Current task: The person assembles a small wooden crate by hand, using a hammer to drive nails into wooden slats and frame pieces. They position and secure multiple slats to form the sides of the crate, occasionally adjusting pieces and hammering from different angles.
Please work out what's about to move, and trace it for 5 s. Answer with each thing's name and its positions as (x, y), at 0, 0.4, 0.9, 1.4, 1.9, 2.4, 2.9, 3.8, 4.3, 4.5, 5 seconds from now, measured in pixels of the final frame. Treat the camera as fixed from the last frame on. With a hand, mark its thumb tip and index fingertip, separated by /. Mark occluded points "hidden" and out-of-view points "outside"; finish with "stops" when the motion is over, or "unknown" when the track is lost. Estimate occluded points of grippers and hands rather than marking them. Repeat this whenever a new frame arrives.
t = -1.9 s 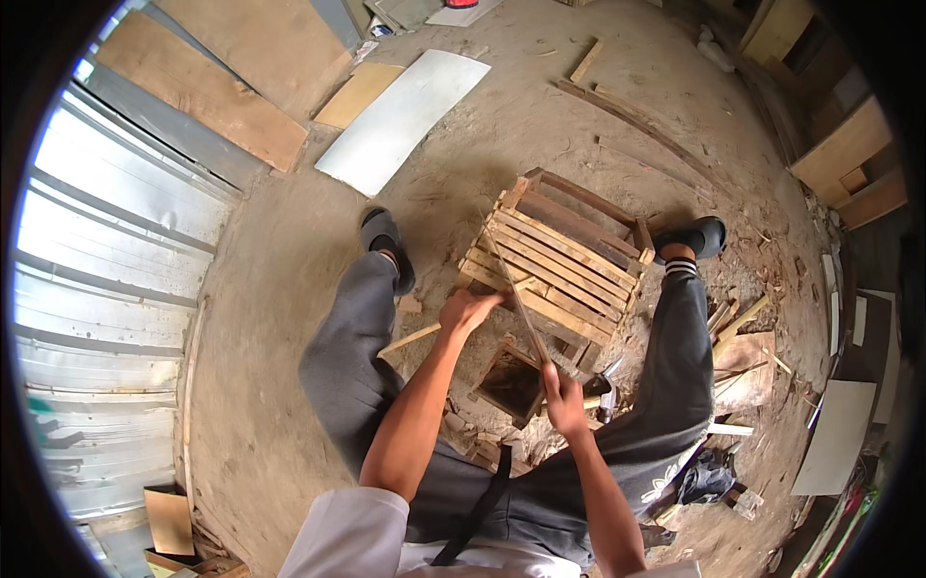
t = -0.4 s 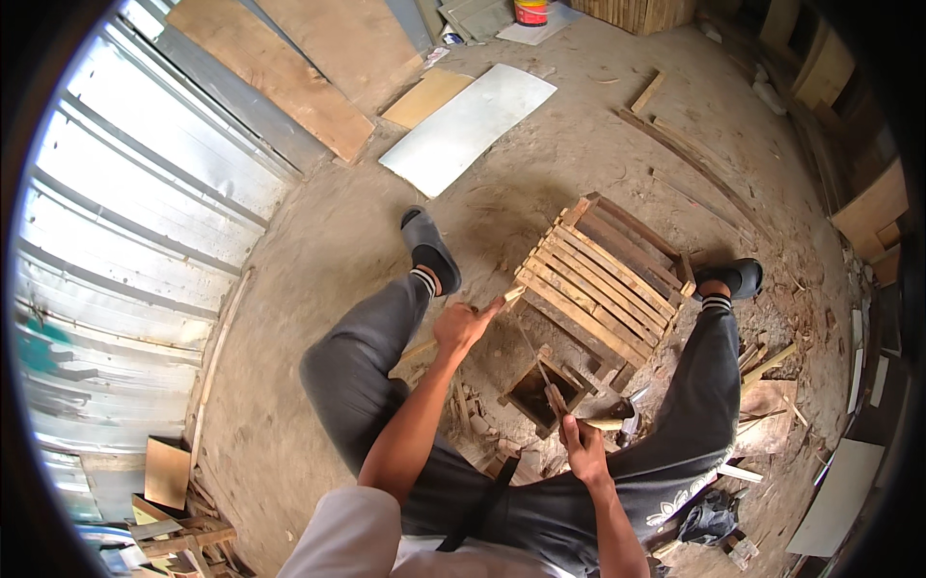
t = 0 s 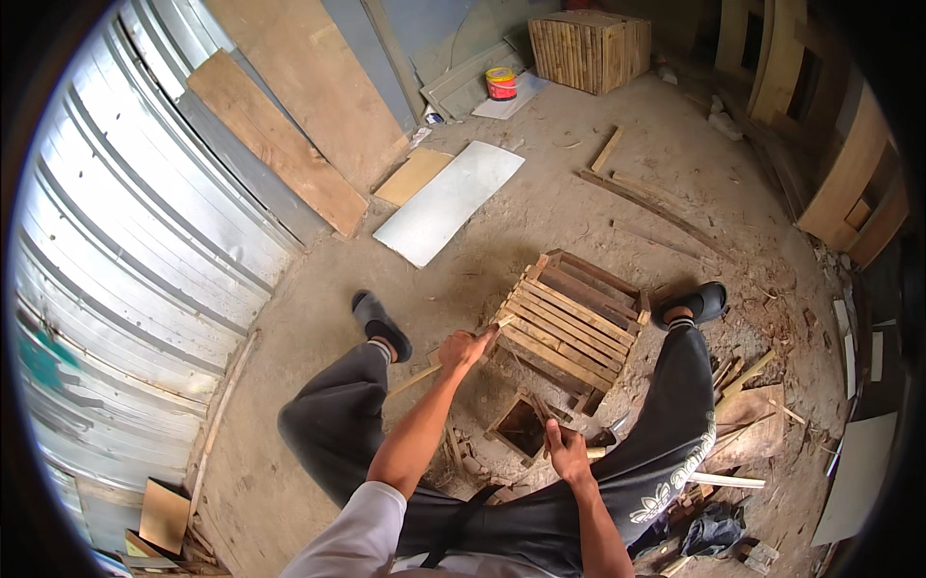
hand saw: (535, 402) (514, 398) (508, 399) (493, 375) (499, 390) (512, 414) (513, 417) (502, 390) (496, 372) (514, 420) (507, 406)
thin wooden slat: (451, 357) (422, 354) (438, 365) (444, 373) stops
left hand: (495, 329)/(469, 354) (484, 340)/(449, 358) (487, 344)/(460, 366) (490, 350)/(467, 374) stops
right hand: (548, 419)/(547, 443) (531, 435)/(534, 451) (517, 430)/(521, 440) (502, 419)/(507, 428) (508, 431)/(512, 438) (519, 453)/(519, 445) (518, 451)/(520, 441) (507, 425)/(511, 434) (507, 418)/(512, 431) (518, 456)/(522, 442) (514, 444)/(516, 445)

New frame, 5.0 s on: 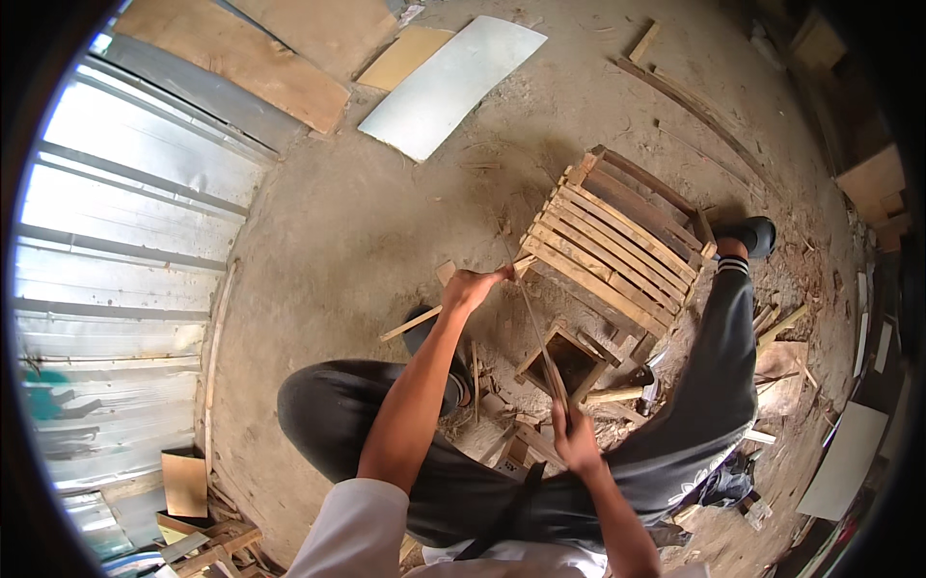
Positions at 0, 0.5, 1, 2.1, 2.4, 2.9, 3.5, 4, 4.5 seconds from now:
hand saw: (544, 347) (529, 300) (530, 309) (545, 336) (545, 318) (542, 325) (531, 305) stops
thin wooden slat: (457, 299) (457, 298) (457, 299) (459, 301) (476, 306) (457, 297) stops
left hand: (512, 273)/(482, 298) (509, 272)/(482, 293) (505, 278)/(478, 300) (507, 273)/(481, 297) (521, 285)/(494, 306) (499, 280)/(495, 281) (505, 272)/(488, 285) (507, 272)/(490, 278) (507, 273)/(494, 285)
right hand: (554, 398)/(553, 395) (543, 353)/(542, 350) (546, 375)/(548, 375) (559, 387)/(557, 382) (557, 368)/(558, 367) (545, 360)/(545, 361) (555, 362)/(552, 364) (553, 369)/(552, 372) (550, 380)/(552, 381)

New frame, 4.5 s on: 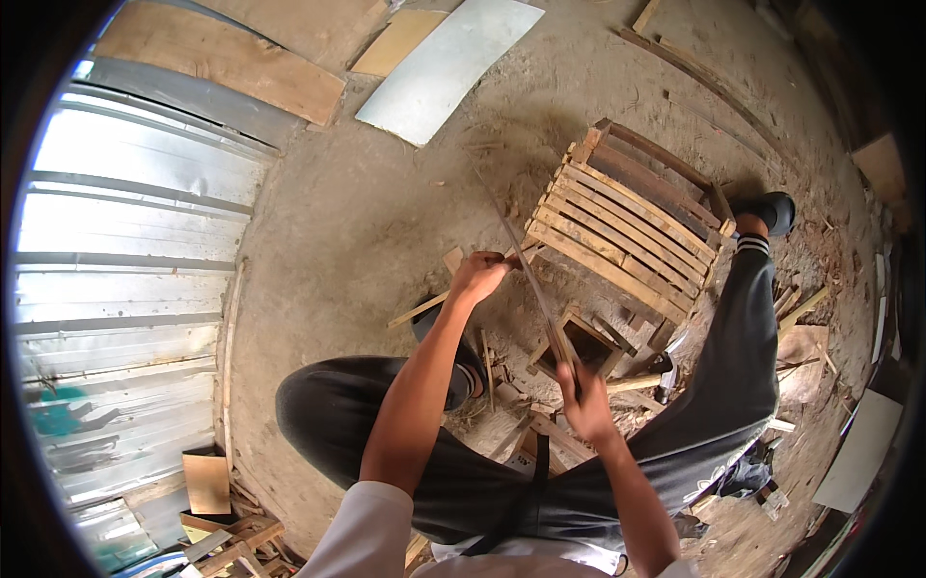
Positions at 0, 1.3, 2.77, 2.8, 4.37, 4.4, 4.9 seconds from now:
hand saw: (541, 298) (562, 342) (551, 317) (553, 321) (698, 454) (695, 456) hidden
thin wooden slat: (463, 288) (463, 288) (459, 294) (459, 292) (638, 328) (641, 326) (657, 238)
left hand: (514, 259)/(502, 271) (520, 258)/(507, 272) (522, 259)/(504, 276) (522, 260)/(503, 278) (730, 276)/(711, 274) (730, 280)/(716, 273) (595, 159)/(588, 161)
right hand: (562, 372)/(564, 372) (577, 402)/(583, 367) (567, 379)/(569, 375) (568, 382)/(569, 378) (695, 451)/(695, 448) (686, 448)/(690, 443) (710, 390)/(699, 386)

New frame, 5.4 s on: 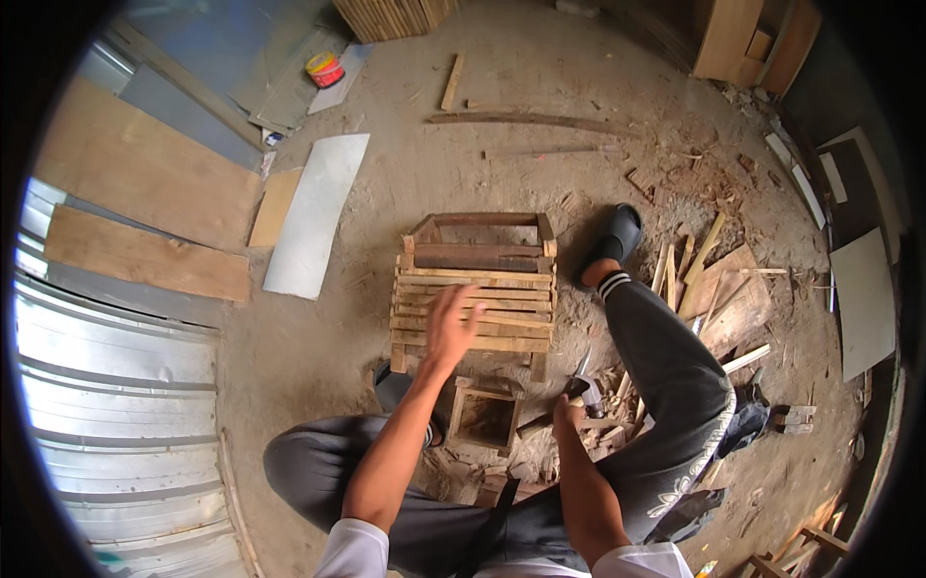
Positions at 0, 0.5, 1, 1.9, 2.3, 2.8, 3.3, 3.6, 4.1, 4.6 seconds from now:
thin wooden slat: (472, 295) (469, 291) (475, 272) (475, 274) (476, 272) stops
claw hammer with wooden handle: (561, 410) (569, 410) (583, 420) (576, 411) (576, 406) (586, 293) (572, 284) (576, 284) (568, 287) (581, 286)
left hand: (482, 305)/(470, 288) (501, 294)/(503, 288) (511, 272)/(509, 266) (505, 276)/(516, 268) stops
right hand: (560, 394)/(574, 409) (563, 392)/(563, 396) (573, 402)/(574, 409) (565, 398)/(567, 405) (565, 397)/(565, 401) (571, 281)/(585, 287) (560, 272)/(578, 276) (566, 272)/(579, 277) (556, 277)/(572, 287) (570, 275)/(581, 274)

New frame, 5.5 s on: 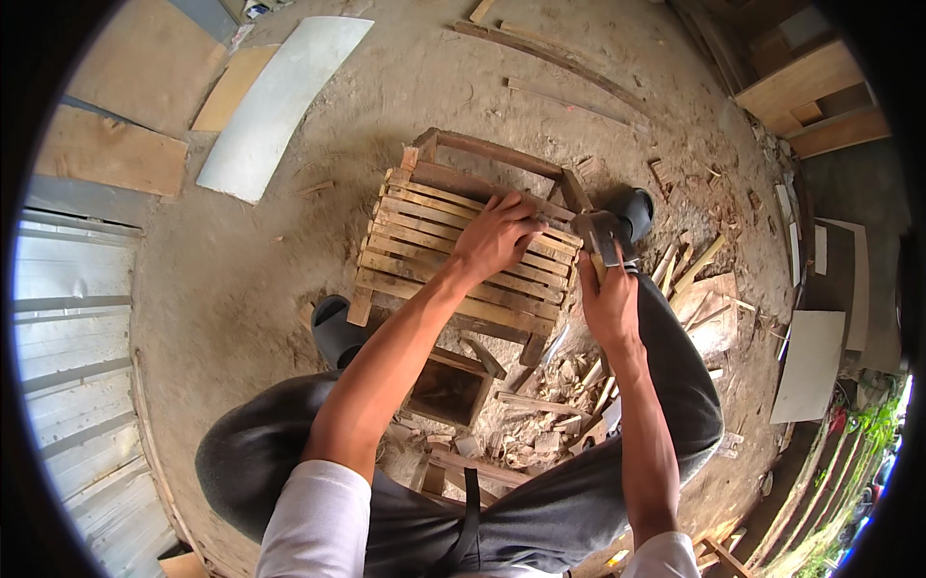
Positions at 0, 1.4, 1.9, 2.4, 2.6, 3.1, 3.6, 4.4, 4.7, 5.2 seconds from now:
thin wooden slat: (483, 210) (483, 209) (485, 211) (487, 211) (477, 209) (445, 230) (424, 126) (432, 235) stops
claw hammer with wooden handle: (599, 264) (594, 275) (598, 282) (636, 277) (686, 317) (706, 314) (698, 305) (672, 315) stops
slatted wooden crate: (472, 238) (472, 238) (472, 238) (472, 238) (466, 233) (450, 227) (434, 134) (423, 216) (435, 225) (435, 225)
left hand: (529, 233)/(545, 225) (537, 230)/(532, 225) (532, 234)/(530, 230) (527, 211)/(523, 195) (532, 201)/(508, 191) (482, 209)/(433, 194) (400, 79)/(375, 111) (400, 248)/(395, 270) (510, 279)/(498, 238) (506, 283)/(490, 240)
right hand: (585, 256)/(598, 244) (581, 265)/(589, 261) (585, 262)/(590, 250) (616, 266)/(616, 288) (680, 283)/(668, 303) (714, 280)/(691, 303) (701, 278)/(681, 298) (673, 280)/(650, 300) (678, 282)/(654, 304) (671, 285)/(646, 312)

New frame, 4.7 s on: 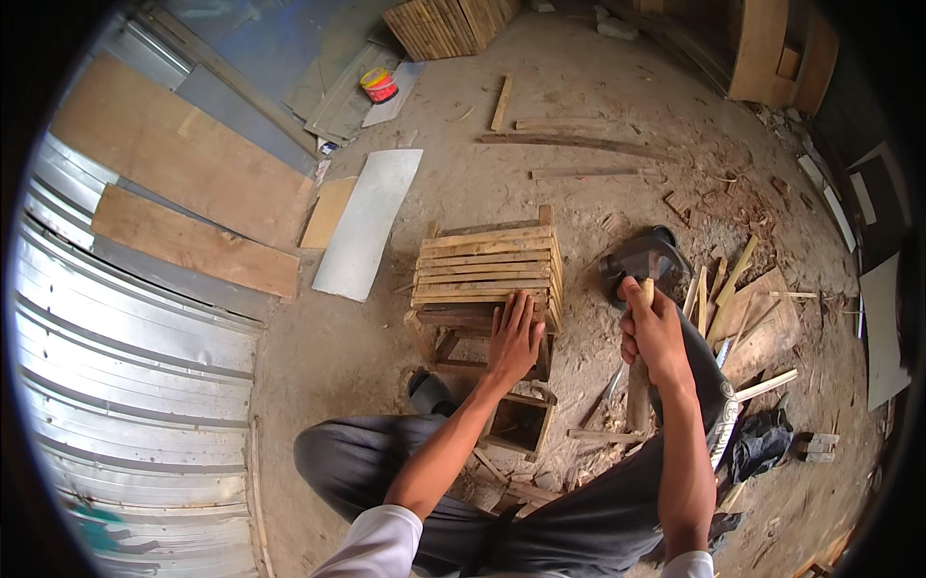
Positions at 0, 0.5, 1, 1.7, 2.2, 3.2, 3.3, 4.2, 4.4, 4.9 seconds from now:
claw hammer with wooden handle: (642, 306) (642, 306) (636, 310) (638, 316) (632, 313) stops
small metal nail: hidden hidden hidden hidden hidden hidden hidden hidden (539, 386) (527, 303)
left hand: (545, 324)/(531, 295) (543, 328)/(527, 299) (545, 326)/(528, 295) (524, 425)/(524, 408) (527, 422)/(532, 412) (519, 423)/(519, 413) (520, 427)/(518, 415) (532, 411)/(534, 414) (538, 377)/(542, 374) (524, 301)/(527, 290)
right hand: (629, 278)/(625, 303) (626, 282)/(624, 312) (623, 284)/(619, 308) (622, 284)/(620, 314) (616, 285)/(613, 312) (610, 287)/(607, 312) (611, 287)/(608, 313) stops

